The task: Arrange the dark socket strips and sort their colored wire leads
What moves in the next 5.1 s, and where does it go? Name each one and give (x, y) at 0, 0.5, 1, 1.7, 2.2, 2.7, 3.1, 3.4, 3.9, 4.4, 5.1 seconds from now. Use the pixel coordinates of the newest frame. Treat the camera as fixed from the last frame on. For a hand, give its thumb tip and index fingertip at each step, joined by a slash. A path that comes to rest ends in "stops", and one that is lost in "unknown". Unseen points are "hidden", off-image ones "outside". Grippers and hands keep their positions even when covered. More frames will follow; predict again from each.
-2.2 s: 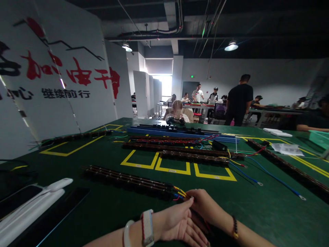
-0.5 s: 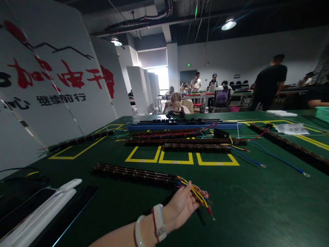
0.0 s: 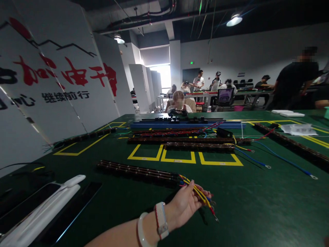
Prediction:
dark socket strip with colored wire leads: (145, 174) (145, 174) (144, 173) (144, 173) (144, 172) (144, 171) (144, 172) (144, 172) (142, 172) (137, 172) (143, 171)

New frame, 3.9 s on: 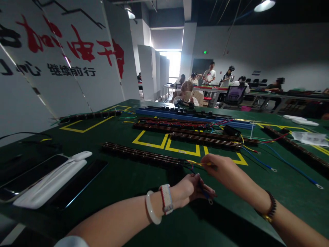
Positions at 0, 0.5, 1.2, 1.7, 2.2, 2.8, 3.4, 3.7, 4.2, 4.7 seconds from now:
dark socket strip with colored wire leads: (149, 157) (144, 156) (149, 156) (151, 156) (150, 156) (152, 155) (157, 157) (156, 157) stops
right hand: (205, 165)/(201, 165) (165, 158)/(167, 160) (202, 166)/(200, 168) (202, 166)/(201, 169) (202, 167)/(201, 169) (202, 166)/(204, 173) (204, 173)/(198, 179) (204, 189)/(195, 183) (202, 180)/(198, 178) (199, 170)/(197, 176)

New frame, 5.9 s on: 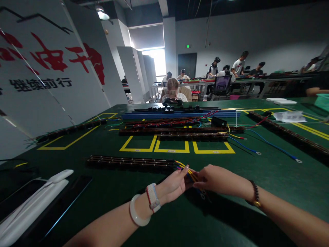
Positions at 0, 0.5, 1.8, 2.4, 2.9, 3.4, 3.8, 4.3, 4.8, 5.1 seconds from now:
dark socket strip with colored wire leads: (138, 163) (138, 163) (135, 163) (129, 164) (130, 164) (135, 163) (136, 163) stops
left hand: (190, 167)/(195, 172) (188, 166)/(194, 175) (188, 168)/(194, 173) (188, 170)/(193, 178) (188, 169)/(192, 177) (184, 169)/(190, 177) (185, 178)/(180, 189) (188, 182)/(183, 199) (178, 174)/(173, 193) (180, 163)/(177, 186)
right hand: (195, 183)/(205, 187) (198, 161)/(202, 165) (200, 167)/(200, 171) (153, 161)/(154, 163) (174, 159)/(172, 159) (189, 164)/(189, 166) (191, 164)/(190, 166) (191, 164)/(190, 166) (191, 164)/(192, 167) (191, 163)/(192, 167)

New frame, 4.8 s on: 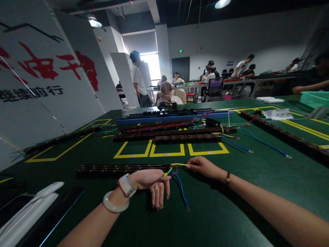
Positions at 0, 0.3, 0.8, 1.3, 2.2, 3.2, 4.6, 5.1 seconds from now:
left hand: (173, 178)/(168, 199) (174, 167)/(171, 191) (187, 176)/(182, 200) (186, 175)/(181, 203) (182, 175)/(184, 198) (180, 169)/(187, 175) (180, 170)/(185, 176) (182, 171)/(187, 175)
right hand: (186, 167)/(187, 169) (187, 166)/(188, 170) (182, 176)/(184, 177) (185, 188)/(181, 178) (182, 181)/(179, 174) unknown

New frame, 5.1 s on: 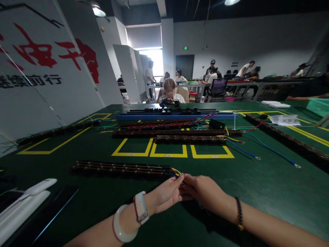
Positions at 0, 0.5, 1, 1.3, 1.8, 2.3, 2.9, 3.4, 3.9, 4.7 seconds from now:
left hand: (186, 176)/(192, 181) (186, 178)/(192, 182) (187, 173)/(191, 175) (185, 173)/(190, 175) (184, 173)/(193, 182) (183, 174)/(188, 184) (185, 173)/(188, 182) stops
right hand: (186, 185)/(183, 183) (186, 185)/(186, 188) (190, 183)/(183, 172) (188, 185)/(182, 174) (195, 190)/(201, 194) (193, 162)/(196, 165) (196, 215)/(187, 199) (191, 198)/(185, 193) (192, 181)/(190, 180) (135, 172)/(145, 168)

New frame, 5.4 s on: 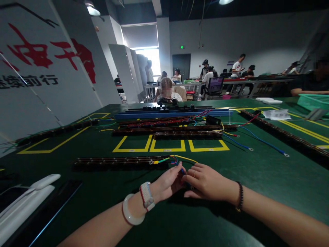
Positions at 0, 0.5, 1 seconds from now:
left hand: (183, 163)/(184, 172) (185, 166)/(184, 178) (180, 181)/(172, 196)
right hand: (184, 198)/(185, 184) (186, 198)/(181, 186) (190, 165)/(189, 165)

